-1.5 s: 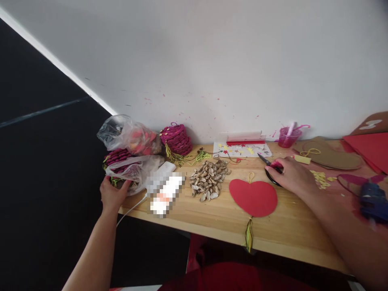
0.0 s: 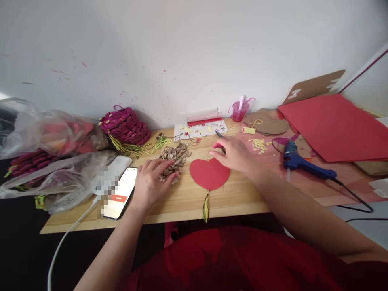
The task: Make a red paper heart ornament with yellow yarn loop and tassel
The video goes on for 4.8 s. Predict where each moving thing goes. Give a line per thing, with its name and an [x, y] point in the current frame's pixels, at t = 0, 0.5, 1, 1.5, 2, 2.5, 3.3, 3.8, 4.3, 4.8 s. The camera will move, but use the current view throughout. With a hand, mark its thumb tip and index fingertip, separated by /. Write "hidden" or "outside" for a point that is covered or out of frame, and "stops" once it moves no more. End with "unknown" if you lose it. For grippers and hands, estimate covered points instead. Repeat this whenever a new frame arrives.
red paper heart with yellow tassel: [210, 174] [208, 174] [214, 173] [221, 169] [217, 172] stops
black scissors: [222, 139] [222, 139] [225, 138] [233, 136] [241, 142] stops
left hand: [175, 172]/[173, 162] [182, 171]/[178, 153] [208, 184]/[206, 165] [222, 186]/[220, 166] [194, 144]/[193, 145] [201, 137]/[201, 137] [202, 136]/[202, 137] [261, 132]/[263, 136] [231, 129]/[220, 137] [169, 169]/[164, 170]
right hand: [212, 151]/[216, 148] [207, 162]/[210, 158] [221, 148]/[220, 143] [232, 144]/[233, 135] [220, 148]/[222, 144] [217, 151]/[220, 148] [212, 158]/[214, 154] [208, 158]/[202, 150] [209, 162]/[209, 159] [208, 158]/[210, 160]

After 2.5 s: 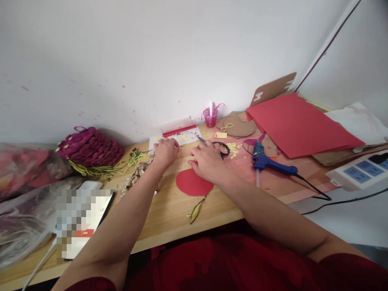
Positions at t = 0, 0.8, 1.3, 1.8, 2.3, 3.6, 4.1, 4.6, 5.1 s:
small oval wood slice: hidden hidden hidden hidden [150, 194] [150, 194] [164, 199] stops
left hand: [176, 147]/[177, 147] [177, 146]/[177, 147] [229, 137]/[232, 140] [195, 140]/[187, 149] [137, 190]/[134, 192] [151, 193]/[156, 191] [152, 197]/[156, 193] [147, 199]/[150, 195] [149, 205]/[146, 206]
right hand: [190, 161]/[193, 157] [186, 169]/[189, 164] [182, 170]/[176, 161] [182, 174]/[184, 170] [181, 170]/[183, 172] stops

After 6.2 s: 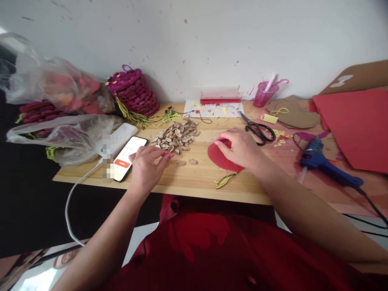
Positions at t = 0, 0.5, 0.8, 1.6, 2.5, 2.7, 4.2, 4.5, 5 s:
small oval wood slice: hidden hidden [169, 147] [174, 167] stops
left hand: [171, 154]/[171, 155] [172, 149]/[170, 148] [168, 148]/[169, 145] [172, 167]/[176, 164] [174, 170]/[177, 170] [170, 166]/[173, 164] [156, 169]/[161, 167] [158, 154]/[156, 148] [157, 152]/[158, 147]

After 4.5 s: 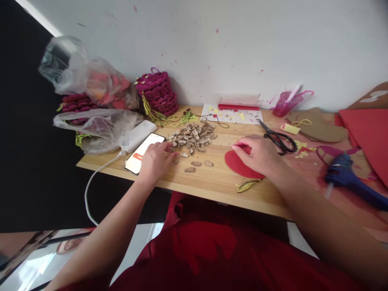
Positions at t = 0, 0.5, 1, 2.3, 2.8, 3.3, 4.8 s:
left hand: [175, 153]/[173, 146] [174, 150]/[174, 146] [182, 162]/[182, 160] [189, 152]/[191, 151] [188, 147]/[189, 148] [214, 147]/[210, 149] [194, 154]/[196, 154]
right hand: [234, 146]/[234, 149] [234, 146]/[234, 150] [234, 147]/[234, 150] [234, 146]/[235, 150] [235, 145]/[235, 149] [230, 150]/[229, 145] [252, 141]/[251, 145]

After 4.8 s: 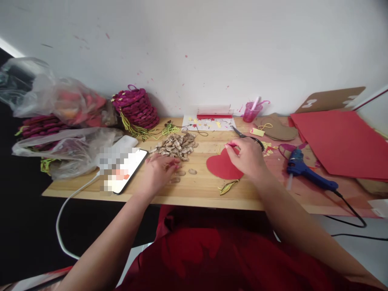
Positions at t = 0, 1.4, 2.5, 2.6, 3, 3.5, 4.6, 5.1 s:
small oval wood slice: hidden hidden hidden hidden hidden [184, 155] [206, 161] [197, 159]
left hand: [177, 164]/[179, 164] [185, 157]/[187, 154] [185, 162]/[194, 162] [185, 163]/[194, 162] [183, 159]/[186, 157] [184, 157]/[186, 156] [211, 164]/[207, 161] [197, 161]/[195, 157]
right hand: [227, 147]/[228, 150] [222, 151]/[222, 155] [221, 152]/[221, 156] [221, 152]/[221, 156] [220, 152]/[221, 156] [220, 152]/[221, 156] [213, 160]/[211, 162] [248, 133]/[248, 134]

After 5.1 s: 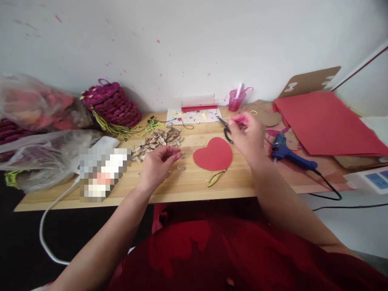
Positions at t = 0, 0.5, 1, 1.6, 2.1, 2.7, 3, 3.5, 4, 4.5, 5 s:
left hand: [182, 156]/[179, 152] [164, 156]/[165, 156] [168, 148]/[167, 142] [170, 143]/[172, 144] [175, 142]/[175, 142] [178, 145]/[180, 145] [184, 150]/[186, 153] [175, 147]/[178, 147] [180, 146]/[183, 146] [180, 143]/[182, 144] [170, 138]/[174, 137]
right hand: [230, 121]/[230, 123] [249, 124]/[249, 119] [219, 131]/[212, 128] [214, 136]/[209, 137] [214, 137]/[209, 138] stops

